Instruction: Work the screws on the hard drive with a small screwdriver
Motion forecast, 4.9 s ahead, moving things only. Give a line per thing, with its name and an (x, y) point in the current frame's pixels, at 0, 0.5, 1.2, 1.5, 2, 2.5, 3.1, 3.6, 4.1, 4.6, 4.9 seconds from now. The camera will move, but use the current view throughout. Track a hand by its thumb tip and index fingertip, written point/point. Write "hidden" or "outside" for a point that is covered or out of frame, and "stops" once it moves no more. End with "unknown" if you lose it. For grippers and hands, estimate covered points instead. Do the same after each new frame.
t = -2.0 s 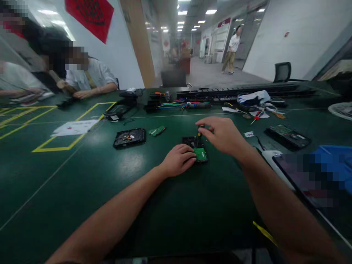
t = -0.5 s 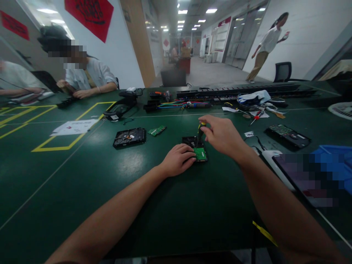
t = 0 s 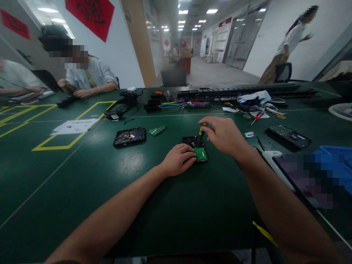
right hand: (203, 127)/(198, 125) (200, 129)/(202, 128) (199, 126)/(198, 123) (204, 127)/(199, 125) (201, 126)/(206, 124) (204, 128)/(197, 125) (205, 129)/(198, 128) (199, 129)/(203, 129) (199, 132)/(200, 132) (204, 138)/(197, 137) (202, 135)/(198, 131)

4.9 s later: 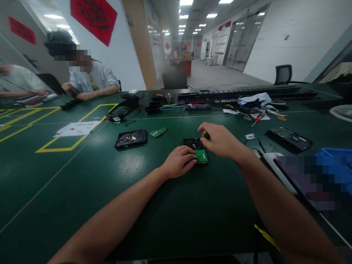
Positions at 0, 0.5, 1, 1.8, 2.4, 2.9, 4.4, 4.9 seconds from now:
right hand: (202, 137)/(198, 133) (202, 140)/(200, 140) (202, 138)/(202, 133) (202, 138)/(200, 132) (202, 141)/(196, 139) (202, 132)/(201, 133) (207, 130)/(198, 128) (204, 130)/(204, 129)

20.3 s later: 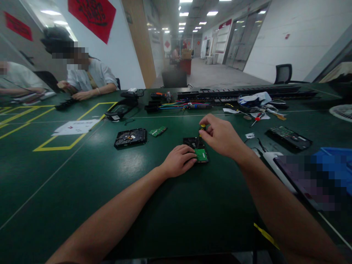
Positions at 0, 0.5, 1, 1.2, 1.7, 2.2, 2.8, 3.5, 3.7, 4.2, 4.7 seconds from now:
right hand: (202, 131)/(201, 126) (201, 131)/(198, 126) (202, 129)/(197, 126) (200, 128)/(199, 127) (200, 129)/(198, 127) (202, 130)/(197, 127) (205, 127)/(198, 128) (203, 129)/(197, 129) (199, 130)/(197, 133) (200, 129)/(197, 130) (203, 129)/(196, 126)

